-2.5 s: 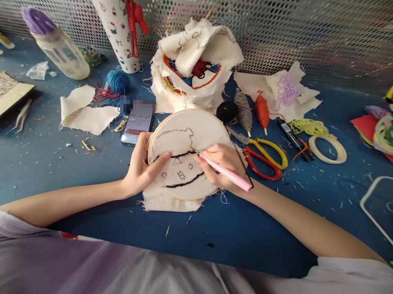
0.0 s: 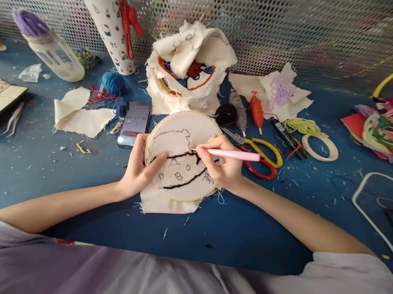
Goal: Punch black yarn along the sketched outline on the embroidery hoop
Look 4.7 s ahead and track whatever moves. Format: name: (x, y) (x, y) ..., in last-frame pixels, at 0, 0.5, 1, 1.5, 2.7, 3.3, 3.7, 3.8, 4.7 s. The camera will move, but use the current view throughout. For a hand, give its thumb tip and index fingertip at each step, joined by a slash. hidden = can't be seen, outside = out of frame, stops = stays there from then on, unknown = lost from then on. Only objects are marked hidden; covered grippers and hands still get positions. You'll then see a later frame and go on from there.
pink punch needle: (229, 154) (239, 147) (208, 156) (237, 148) (236, 141) (205, 153) (234, 149) (236, 147) (212, 146)
right hand: (197, 150)/(201, 152) (209, 143)/(214, 149) (186, 151)/(189, 153) (212, 140)/(213, 150) (212, 132)/(215, 148) (186, 147)/(192, 152) (207, 138)/(211, 149) (209, 136)/(212, 148) (186, 143)/(195, 147)

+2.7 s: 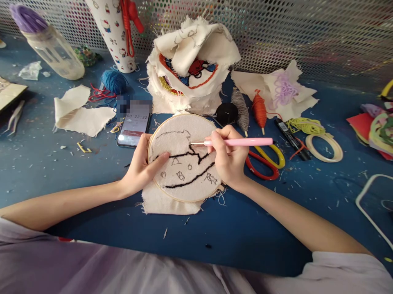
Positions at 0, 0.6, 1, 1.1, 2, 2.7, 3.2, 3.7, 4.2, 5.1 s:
pink punch needle: (238, 142) (207, 153) (236, 151) (238, 148) (213, 147) (233, 145) (235, 143) (212, 142) (236, 138) (212, 136)
right hand: (213, 133)/(217, 148) (187, 147)/(193, 153) (209, 139)/(212, 150) (211, 137)/(214, 149) (187, 144)/(196, 147) (211, 136)/(211, 147) (213, 135)/(213, 146) (191, 139)/(193, 144) (214, 130)/(215, 142) (192, 140)/(191, 140)

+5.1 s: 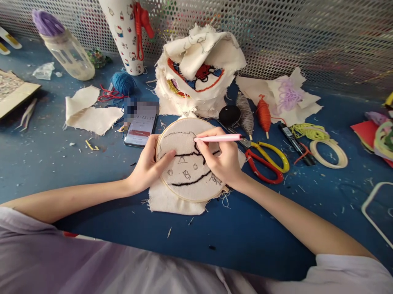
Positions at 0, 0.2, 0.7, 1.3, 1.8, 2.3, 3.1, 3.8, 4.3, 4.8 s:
embroidery hoop with white fabric: (193, 159) (194, 159) (193, 171) (194, 167) stops
pink punch needle: (218, 138) (221, 138) (213, 144) (229, 143) (231, 138) (229, 138) (218, 155) (232, 145) (220, 159) (225, 142)
left hand: (175, 150)/(168, 143) (175, 145)/(169, 130) (179, 147)/(177, 147) (178, 148)/(175, 149) (178, 149)/(168, 155) (177, 149)/(168, 155) (178, 150)/(168, 156) (178, 149)/(173, 153) (178, 149)/(173, 152) (179, 150)/(178, 146)
right hand: (198, 142)/(198, 142) (199, 139)/(201, 140) (194, 148)/(193, 150) (206, 144)/(207, 146) (209, 139)/(210, 143) (208, 138)/(210, 143) (192, 150)/(205, 161) (207, 142)/(209, 147) (196, 152)/(199, 154) (199, 141)/(202, 147)

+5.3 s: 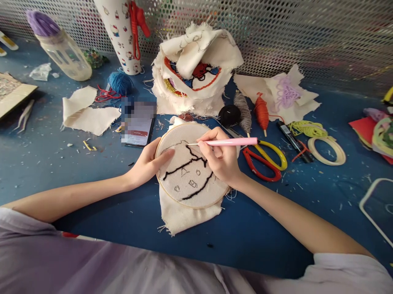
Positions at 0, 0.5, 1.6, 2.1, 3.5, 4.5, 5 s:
pink punch needle: (228, 142) (229, 140) (230, 144) (207, 153) (226, 145) (224, 143) (231, 137)
right hand: (200, 141)/(202, 145) (201, 139)/(204, 145) (203, 141)/(206, 145) (190, 149)/(191, 151) (199, 143)/(201, 147) (197, 144)/(196, 145) (210, 136)/(205, 141)

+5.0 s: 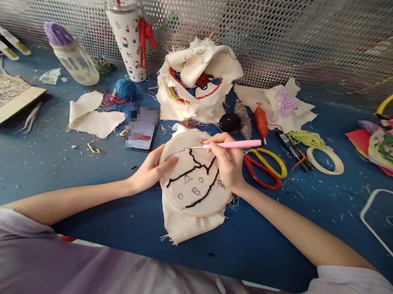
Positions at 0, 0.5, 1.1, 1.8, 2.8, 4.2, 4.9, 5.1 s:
pink punch needle: (232, 145) (211, 155) (229, 143) (213, 145) (204, 157) (223, 141) (224, 140) (218, 151)
right hand: (212, 142)/(207, 148) (194, 151)/(190, 152) (208, 142)/(206, 144) (191, 148)/(189, 151) (188, 152)/(189, 156) (200, 145)/(199, 147) (201, 145)/(201, 147) (194, 154)/(193, 155)

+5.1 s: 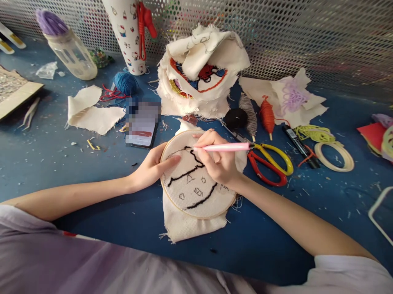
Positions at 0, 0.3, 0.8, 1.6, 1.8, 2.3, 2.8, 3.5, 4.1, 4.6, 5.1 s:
pink punch needle: (222, 147) (204, 152) (230, 134) (226, 136) (226, 136) (205, 149) (224, 136) (210, 143) (224, 135) (214, 133) (217, 135)
left hand: (184, 155)/(184, 150) (185, 156)/(185, 150) (184, 155)/(183, 152) (184, 155)/(183, 153) (184, 155)/(183, 153) (184, 155)/(185, 151) (185, 155)/(185, 152) (179, 149)/(176, 143) (184, 157)/(182, 137) (185, 160)/(175, 133) (184, 159)/(176, 133)
right hand: (197, 150)/(195, 152) (189, 151)/(187, 153) (207, 137)/(206, 141) (204, 138)/(203, 142) (204, 138)/(203, 142) (186, 150)/(186, 153) (201, 140)/(201, 144) (189, 144)/(188, 146) (203, 135)/(202, 141) (191, 139)/(192, 144) (194, 139)/(195, 143)

